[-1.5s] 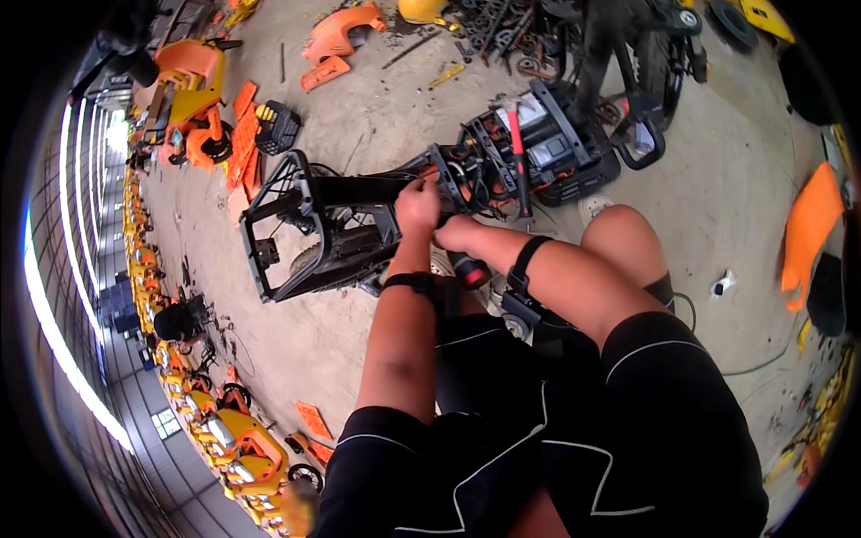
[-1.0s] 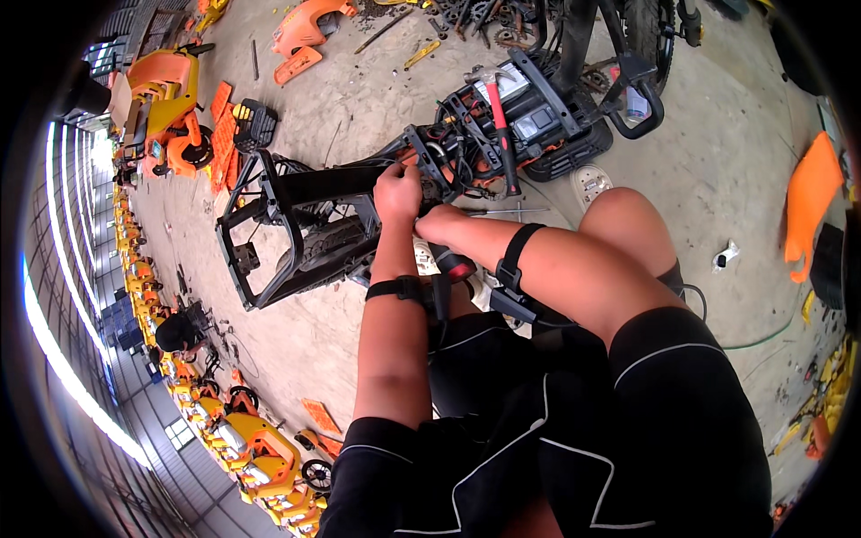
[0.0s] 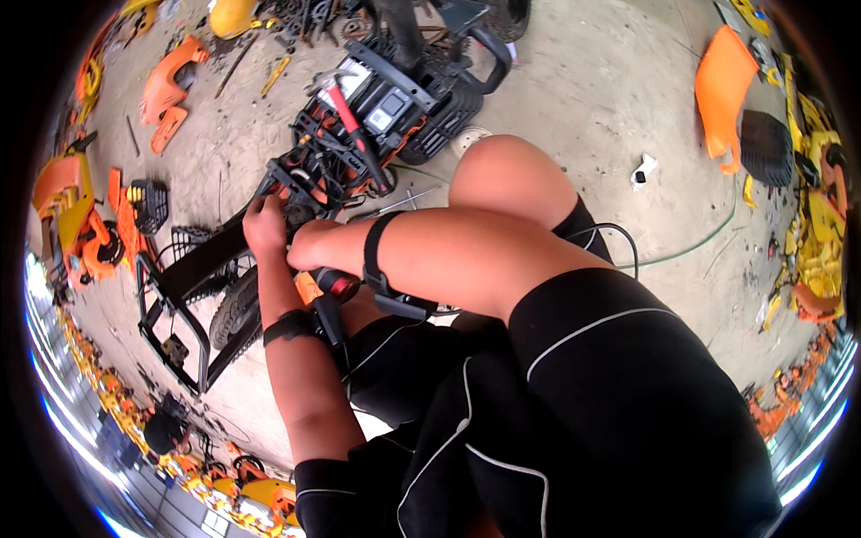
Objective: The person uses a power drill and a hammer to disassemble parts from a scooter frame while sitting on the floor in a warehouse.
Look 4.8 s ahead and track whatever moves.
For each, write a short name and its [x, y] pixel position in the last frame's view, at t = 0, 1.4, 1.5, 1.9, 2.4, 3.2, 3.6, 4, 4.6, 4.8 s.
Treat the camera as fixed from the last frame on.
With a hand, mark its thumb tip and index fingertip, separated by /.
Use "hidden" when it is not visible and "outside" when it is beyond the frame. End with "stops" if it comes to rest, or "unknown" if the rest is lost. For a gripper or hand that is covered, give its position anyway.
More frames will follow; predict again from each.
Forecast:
black and red cordless power drill: [313, 252] [320, 257] [317, 253] [318, 255] [328, 242] [340, 210] [335, 219] stops
left hand: [273, 196]/[279, 197] [278, 201]/[282, 201] [275, 200]/[280, 201] [276, 199]/[280, 200] [262, 212]/[259, 203] [331, 232]/[339, 221] [349, 233]/[354, 227] [346, 231]/[359, 216] stops
right hand: [294, 260]/[308, 250] [312, 259]/[322, 255] [311, 260]/[323, 255] [312, 262]/[323, 257] [314, 248]/[328, 236] [318, 219]/[328, 217] stops

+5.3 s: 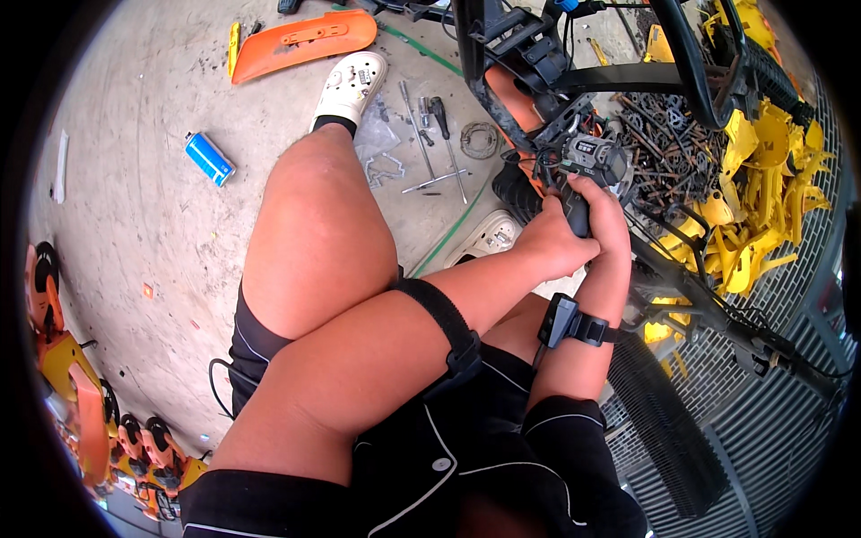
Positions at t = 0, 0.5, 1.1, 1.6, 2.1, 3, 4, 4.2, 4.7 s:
black and red cordless power drill: [580, 199] [579, 194] [578, 197] [576, 198] [576, 198] [572, 196] [563, 160] [564, 146] [552, 154]
left hand: [598, 249]/[552, 213] [597, 243]/[547, 196] [593, 245]/[540, 199] [589, 245]/[543, 202] [591, 244]/[543, 208] [589, 236]/[547, 208] [576, 226]/[536, 173] [580, 210]/[541, 161] [546, 220]/[550, 187]
right hand: [575, 177]/[563, 182] [571, 167]/[561, 177] [569, 170]/[559, 176] [567, 170]/[557, 176] [568, 171]/[558, 177] [561, 164]/[551, 174] [552, 130]/[546, 135] [554, 109]/[553, 123] [544, 128]/[542, 134]

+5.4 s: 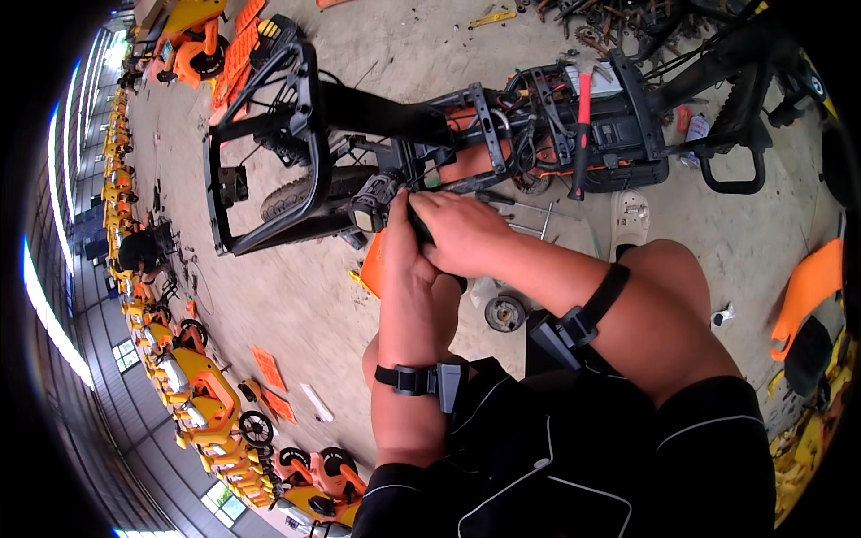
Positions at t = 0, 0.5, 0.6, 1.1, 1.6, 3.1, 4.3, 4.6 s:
black and red cordless power drill: [404, 223] [404, 211] [399, 208] [403, 209] [401, 204] [403, 191] [396, 187] [391, 182]
left hand: [403, 186]/[426, 186] [406, 188]/[407, 189] [402, 184]/[404, 187] [406, 180]/[409, 189] [406, 179]/[403, 182] [417, 179]/[399, 177] [417, 173]/[395, 165] [413, 173]/[398, 164]
right hand: [432, 240]/[418, 197] [426, 264]/[436, 252] [414, 258]/[422, 247] [409, 250]/[432, 234] [412, 252]/[428, 232] [450, 257]/[450, 241] [437, 229]/[441, 221] [444, 216]/[447, 208]

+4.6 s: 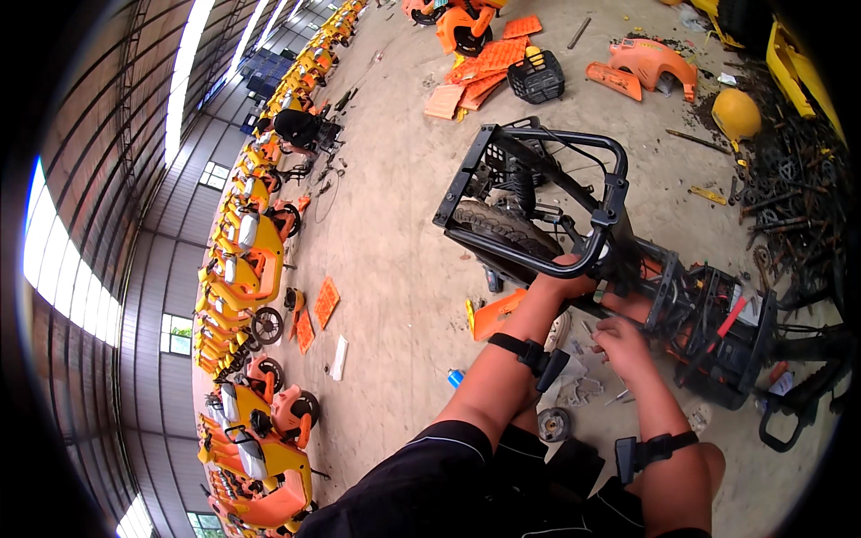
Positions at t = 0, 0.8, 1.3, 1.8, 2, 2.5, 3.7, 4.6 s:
black and red cordless power drill: [576, 278] [581, 296] [589, 297] [580, 293] [571, 306] [569, 289] [565, 285] [573, 293]
left hand: [596, 286]/[588, 270] [612, 280]/[590, 278] [601, 274]/[584, 274] [589, 270]/[577, 263] [584, 280]/[570, 276] [587, 286]/[573, 276] [588, 280]/[570, 270] [592, 279]/[578, 277]
right hand: [595, 334]/[598, 329] [601, 317]/[605, 309] [574, 322]/[582, 314] [564, 331]/[589, 314] [556, 344]/[582, 326] [579, 372]/[590, 357] [594, 383]/[601, 372] [596, 365]/[607, 351]

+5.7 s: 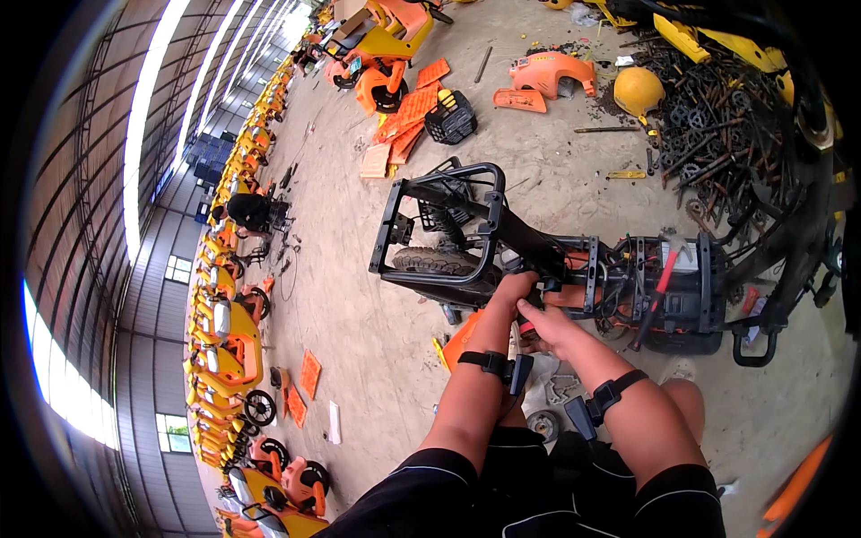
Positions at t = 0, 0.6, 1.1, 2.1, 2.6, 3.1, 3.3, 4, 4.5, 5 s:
black and red cordless power drill: [525, 301] [553, 295] [552, 297] [550, 288] [558, 285] [548, 286] [547, 285] [550, 284] [552, 283] [556, 288]
left hand: [535, 275]/[535, 285] [558, 270]/[565, 280] [558, 267]/[566, 276] [554, 273]/[565, 280] [555, 274]/[566, 281] [555, 273]/[566, 279] [554, 273]/[564, 280] [556, 267]/[565, 277] [560, 266]/[567, 278] [560, 259]/[550, 275]
right hand: [519, 302]/[518, 318] [545, 282]/[545, 304] [545, 280]/[543, 312] [551, 282]/[548, 304] unknown

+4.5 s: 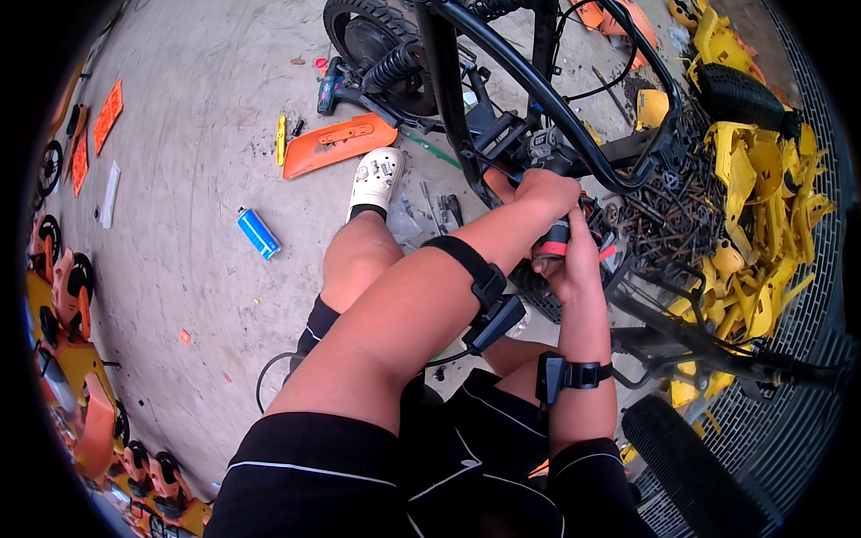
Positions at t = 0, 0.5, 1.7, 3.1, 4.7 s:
black and red cordless power drill: [552, 196] [546, 202] [514, 178] [502, 180] [503, 186]
left hand: [567, 188]/[545, 193] [562, 176]/[522, 169] [534, 162]/[519, 142] [521, 164]/[512, 162] [519, 159]/[512, 167]
right hand: [576, 202]/[542, 218] [568, 204]/[533, 220] [543, 194]/[507, 203] [535, 189]/[506, 194] [537, 191]/[499, 209]

